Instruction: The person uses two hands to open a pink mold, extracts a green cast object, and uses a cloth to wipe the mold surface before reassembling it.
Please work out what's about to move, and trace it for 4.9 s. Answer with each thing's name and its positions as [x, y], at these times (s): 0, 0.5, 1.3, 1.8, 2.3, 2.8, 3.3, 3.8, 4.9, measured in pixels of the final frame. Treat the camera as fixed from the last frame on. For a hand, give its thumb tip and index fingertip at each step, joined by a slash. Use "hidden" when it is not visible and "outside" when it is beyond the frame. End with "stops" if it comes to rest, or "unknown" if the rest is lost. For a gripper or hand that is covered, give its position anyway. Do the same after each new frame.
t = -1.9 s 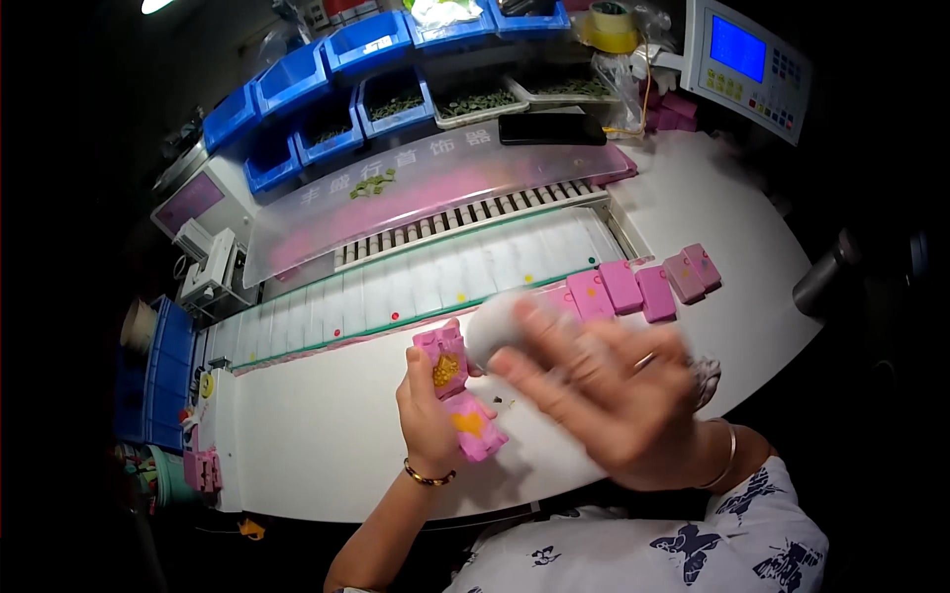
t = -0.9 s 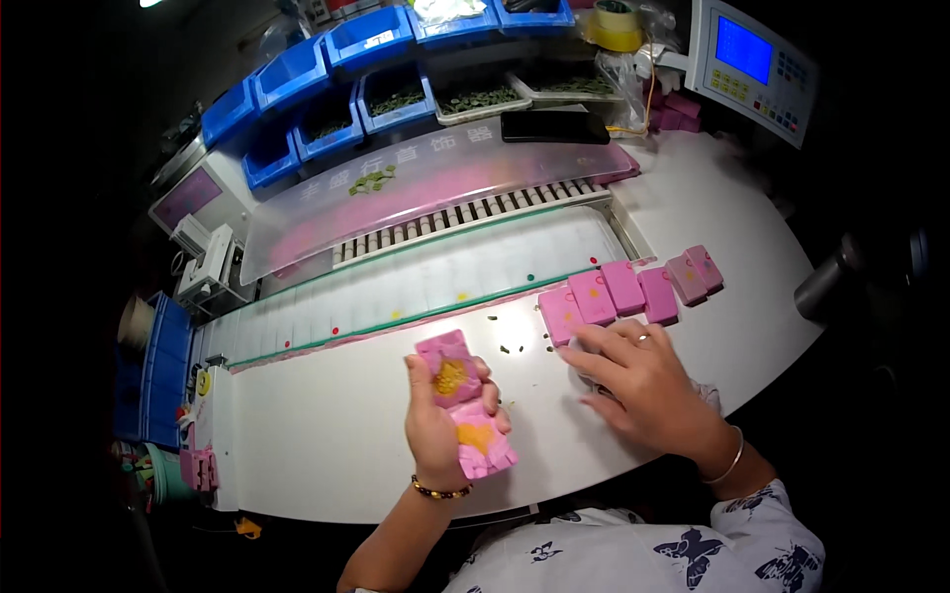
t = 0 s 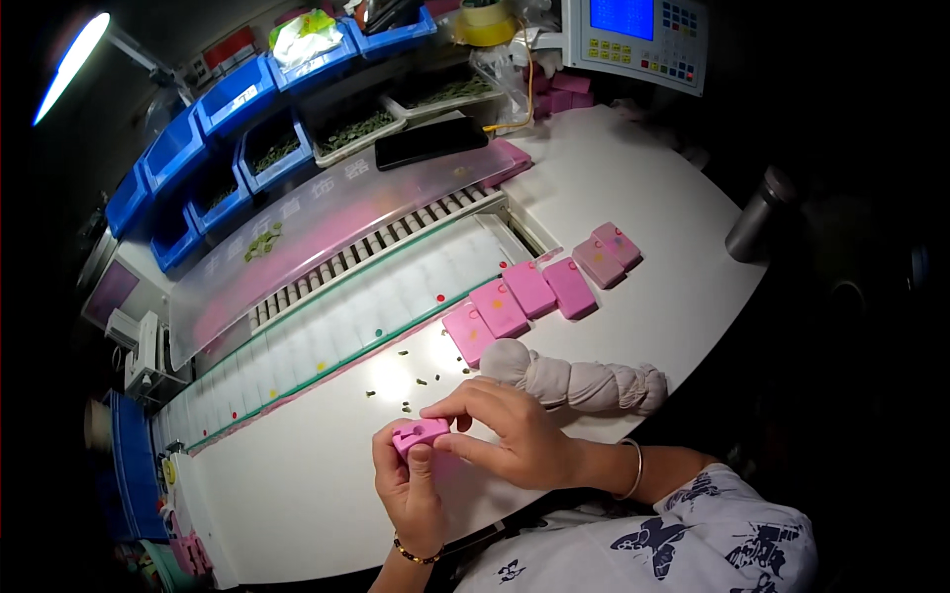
pink rubber mold: [422, 440] [417, 419] [386, 434] [295, 438] [186, 401] [182, 413] stops
pink mold with blue spot: [617, 246] [617, 246] [617, 246] [617, 246] [617, 245] [621, 242] [631, 234] [618, 247] [446, 342]
pale pink rubber mold: [598, 262] [598, 262] [598, 262] [598, 262] [598, 262] [598, 262] [598, 262] [595, 265] [414, 360]
pink rubber mold: [570, 288] [570, 288] [570, 288] [570, 288] [570, 288] [570, 288] [570, 288] [573, 287] [385, 380]
pink rubber mold: [499, 308] [499, 308] [499, 308] [499, 308] [499, 308] [499, 308] [499, 308] [501, 309] [313, 402]
pink rubber mold: [469, 332] [469, 332] [469, 332] [469, 332] [469, 332] [469, 332] [469, 332] [472, 336] [301, 431]
left hand: [415, 446]/[413, 423] [421, 434]/[375, 421] [404, 447]/[393, 418] [383, 428]/[348, 405] [237, 373]/[222, 373] [211, 328]/[202, 325] [208, 344]/[203, 345] [208, 325]/[199, 319] [405, 407]/[366, 344]
right hand: [444, 445]/[430, 413] [453, 410]/[450, 382] [435, 435]/[432, 399] [434, 432]/[422, 384] [629, 267]/[626, 239] [641, 270]/[643, 230] [655, 260]/[648, 231] [632, 291]/[625, 241] [459, 374]/[423, 318]

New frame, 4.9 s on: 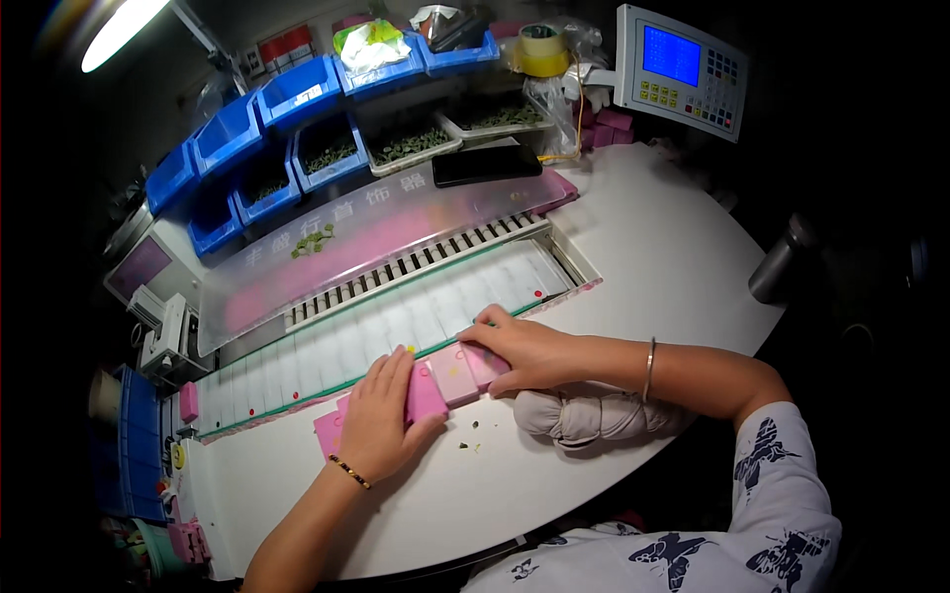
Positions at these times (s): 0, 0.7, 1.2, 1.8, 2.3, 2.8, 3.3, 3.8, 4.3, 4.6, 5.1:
knotted cloth bundle: [597, 417] [597, 417] [597, 417] [597, 417] [597, 417] [597, 417] [597, 417] [592, 402] [542, 405] [525, 451] [613, 363]
pink mold with blue spot: [484, 360] [443, 395] [435, 396] [439, 378] [434, 387] [388, 422] [407, 428] [428, 442] [447, 463] [401, 473] [386, 447]
pale pink rubber mold: [453, 375] [415, 389] stops
pink rubber mold: [423, 391] [381, 399] stops
pink rubber mold: [346, 406] [336, 428] stops
pink rubber mold: [330, 433] [314, 446] stops
left hand: [439, 420]/[407, 355] [432, 390]/[454, 351] [466, 428]/[446, 341] [462, 400]/[411, 364] [465, 409]/[417, 367] [342, 372]/[396, 374] [372, 369]/[435, 367] [396, 374]/[455, 367] [409, 400]/[455, 384] [369, 427]/[390, 387] [372, 399]/[408, 390]
right hand: [495, 392]/[464, 334] [472, 420]/[448, 327] [453, 424]/[441, 366] [485, 354]/[471, 310] [479, 369]/[458, 325] [444, 482]/[424, 459] [469, 430]/[461, 394] [583, 426]/[535, 387] [526, 431]/[474, 415] [504, 474]/[452, 465] [571, 367]/[535, 336]

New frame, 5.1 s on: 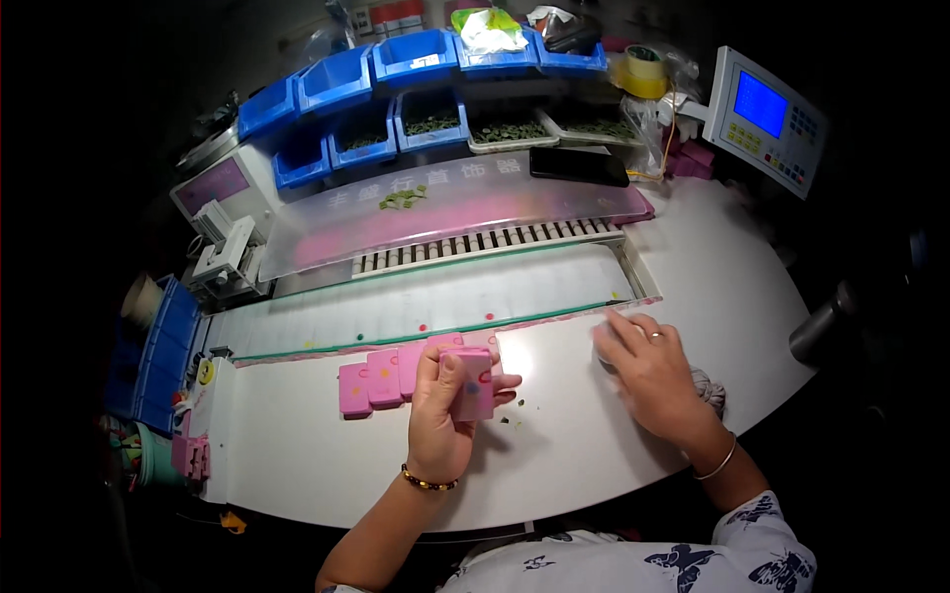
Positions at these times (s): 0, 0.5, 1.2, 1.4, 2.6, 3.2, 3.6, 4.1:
pink mold with blue spot: [469, 384] [504, 383] [310, 310] [305, 300] [247, 309] stops
pale pink rubber mold: [482, 342] [482, 342] [483, 360] [484, 364] [510, 327] [470, 375] [479, 374] [500, 413]
green cast sprig: hidden hidden hidden hidden [488, 341] [459, 358] [486, 384] [508, 344]
left hand: [437, 351]/[471, 352] [494, 402]/[482, 370] [320, 318]/[305, 312] [313, 305]/[297, 299] [515, 364]/[489, 303] [436, 312]/[462, 337] [443, 310]/[466, 335] [501, 348]/[524, 355]
right hand: [621, 368]/[597, 330] [514, 402]/[519, 373] [489, 391]/[479, 316] [489, 393]/[476, 324] [549, 314]/[534, 274] [495, 401]/[481, 375] [503, 382]/[507, 372] [522, 365]/[535, 354]

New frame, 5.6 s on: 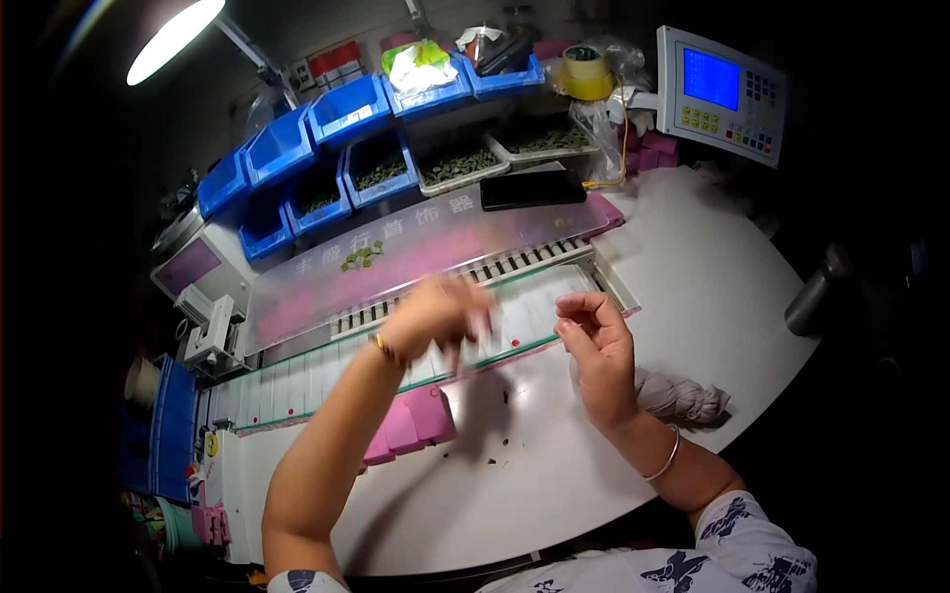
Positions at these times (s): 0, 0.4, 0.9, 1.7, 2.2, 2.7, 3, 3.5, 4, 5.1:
knotted cloth bundle: [663, 397] [663, 397] [663, 397] [640, 396] [591, 367] [528, 437] [515, 483] [588, 440] [639, 399] [639, 399]
pale pink rubber mold: [465, 329] [548, 345] [479, 415] [438, 463] [452, 488] [415, 487] [406, 509] [353, 473] [399, 484] [319, 376]
left hand: [490, 308]/[486, 316] [512, 294]/[523, 298] [419, 380]/[466, 373] [381, 402]/[442, 397] [419, 421]/[478, 412] [371, 437]/[427, 410] [379, 485]/[412, 420] [329, 457]/[358, 424] [409, 449]/[430, 438] [346, 374]/[327, 365]
right hand: [562, 323]/[561, 304] [531, 359]/[539, 335] [486, 439]/[466, 423] [610, 430]/[577, 375] [608, 382]/[582, 328] [555, 442]/[518, 414] [535, 492]/[471, 477] [572, 447]/[525, 433] [522, 444]/[496, 400] [449, 437]/[423, 373]

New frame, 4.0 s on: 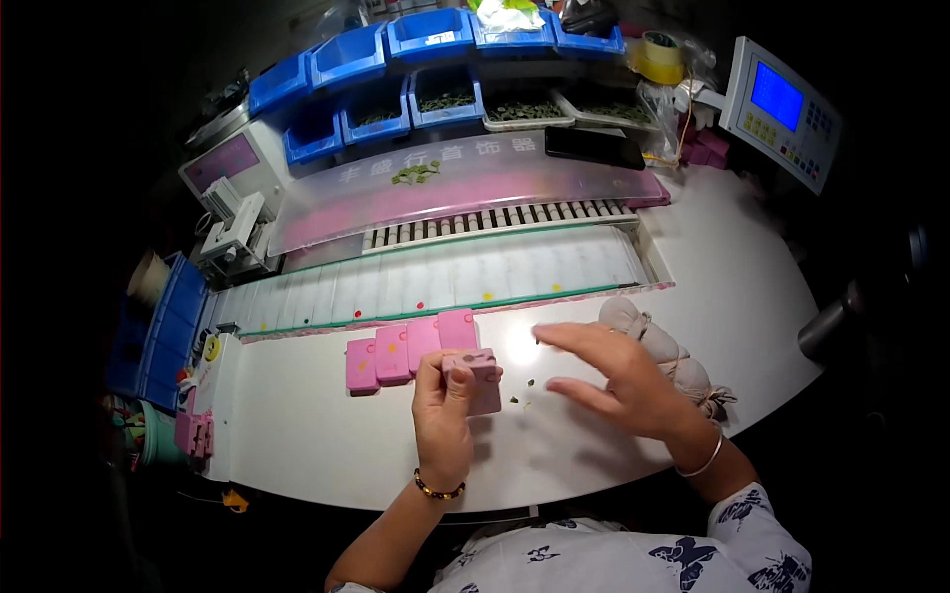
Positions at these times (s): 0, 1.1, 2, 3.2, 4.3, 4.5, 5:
pale pink rubber mold: [473, 381] [360, 280] [258, 281] [258, 281] [258, 281] [258, 281] hidden
pink rubber mold: [457, 332] [465, 339] [503, 301] [496, 378] [509, 387] [505, 400] [585, 274]
green cast sprig: hidden hidden [503, 294] [552, 302] [523, 319] [555, 355] hidden
left hand: [449, 366]/[468, 361] [378, 289]/[359, 278] [475, 273]/[520, 282] [470, 292]/[507, 317] [521, 332]/[527, 340] [541, 367]/[538, 377] [590, 211]/[592, 229]
right hand: [561, 383]/[547, 331] [477, 370]/[466, 298] [533, 354]/[530, 311] [558, 329]/[565, 315] [570, 294]/[554, 292] [593, 280]/[582, 271] [603, 283]/[615, 264]

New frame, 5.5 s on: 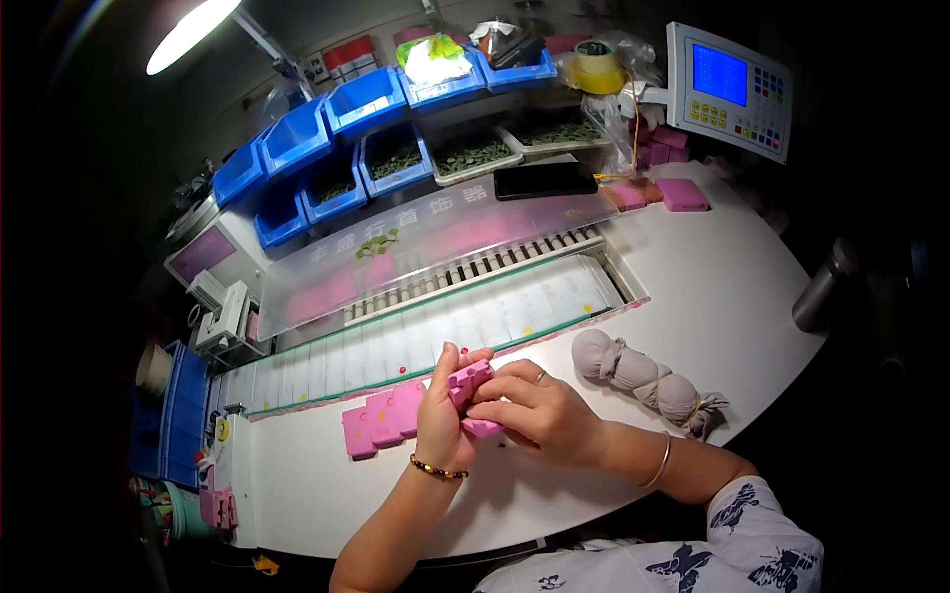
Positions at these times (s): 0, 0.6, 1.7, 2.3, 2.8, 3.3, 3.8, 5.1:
knotted cloth bundle: [646, 381] [646, 381] [529, 409] [559, 455] [645, 382] stops
pink rubber mold: [475, 400] [462, 434] [461, 436] [422, 438] [423, 415] [472, 423] [419, 391] [292, 365]
pink rubber mold: [411, 406] [411, 406] [411, 406] [411, 406] [411, 406] [411, 406] [411, 406] [491, 382]
left hand: [443, 347]/[481, 354] [430, 368]/[495, 386] [423, 382]/[475, 371] [366, 414]/[404, 381] [389, 393]/[416, 385] [466, 417]/[470, 392] [456, 404]/[428, 380] [514, 411]/[500, 334]
right hand: [500, 424]/[479, 413] [525, 477]/[493, 470] [546, 411]/[495, 377] [530, 463]/[480, 442] [624, 390]/[587, 354] [500, 425]/[496, 394] [467, 378]/[459, 358] [495, 406]/[485, 356]

